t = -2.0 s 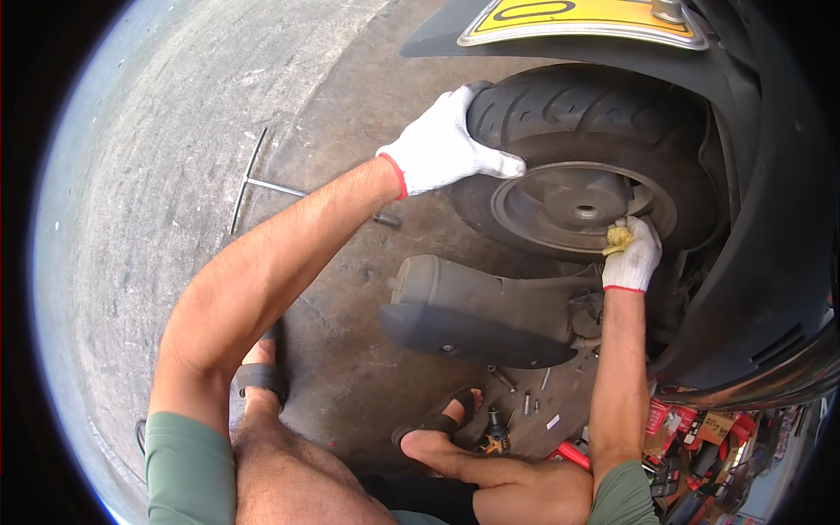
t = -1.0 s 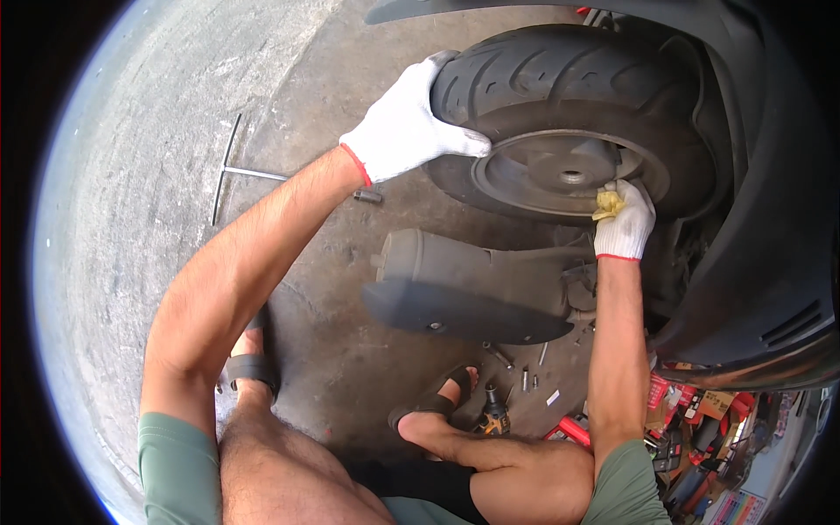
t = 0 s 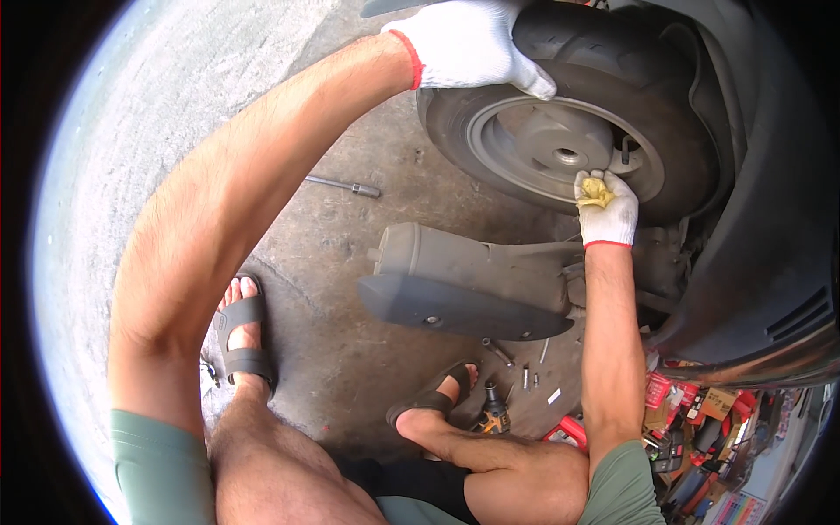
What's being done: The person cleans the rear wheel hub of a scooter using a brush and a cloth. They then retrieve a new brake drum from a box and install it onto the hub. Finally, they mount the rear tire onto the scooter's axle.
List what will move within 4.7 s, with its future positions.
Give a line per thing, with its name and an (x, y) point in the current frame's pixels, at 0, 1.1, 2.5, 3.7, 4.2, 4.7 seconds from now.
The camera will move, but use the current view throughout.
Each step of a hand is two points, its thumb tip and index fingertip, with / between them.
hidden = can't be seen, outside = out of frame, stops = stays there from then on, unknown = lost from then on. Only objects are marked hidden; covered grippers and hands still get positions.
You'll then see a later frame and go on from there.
scooter rear wheel with black tire: (567, 129) (548, 120) (553, 120) (561, 123) (540, 110) (552, 115)
crumpled yellow cloth: (595, 192) (573, 168) (577, 175) (584, 177) (568, 166) (580, 168)
left hand: (552, 88)/(548, 3) outside outside (571, 5)/outside outside (481, 6)/outside
right hand: (606, 171)/(603, 167) (591, 150)/(588, 147) (588, 162)/(580, 146) (590, 165)/(587, 154) (586, 158)/(577, 141) (592, 156)/(587, 146)

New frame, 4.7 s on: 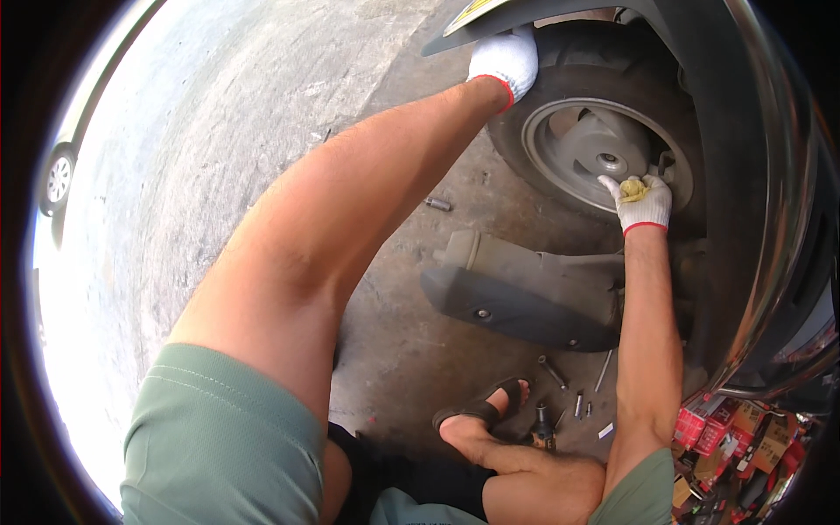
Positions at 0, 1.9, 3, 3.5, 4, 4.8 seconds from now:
scooter rear wheel with black tire: (600, 138) (576, 132) stops
left hand: (523, 42)/(517, 29) (364, 224)/(378, 206) (334, 210)/(333, 200) (322, 217)/(326, 200) (324, 239)/(329, 227) (338, 247)/(335, 229)
right hand: (642, 177)/(637, 167) (538, 461)/(536, 458) (480, 467)/(477, 464) (517, 452)/(518, 449) (521, 447)/(518, 446) (533, 396)/(543, 388)

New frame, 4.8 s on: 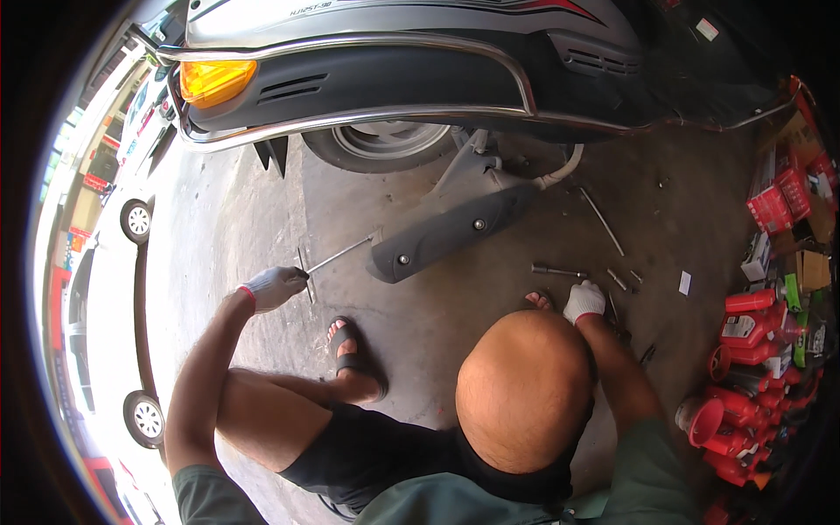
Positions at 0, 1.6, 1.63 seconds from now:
left hand: (303, 283)/(306, 281) (335, 287)/(344, 279) (335, 287)/(344, 279)
right hand: (572, 307)/(578, 294) (400, 126)/(410, 127) (401, 123)/(411, 125)

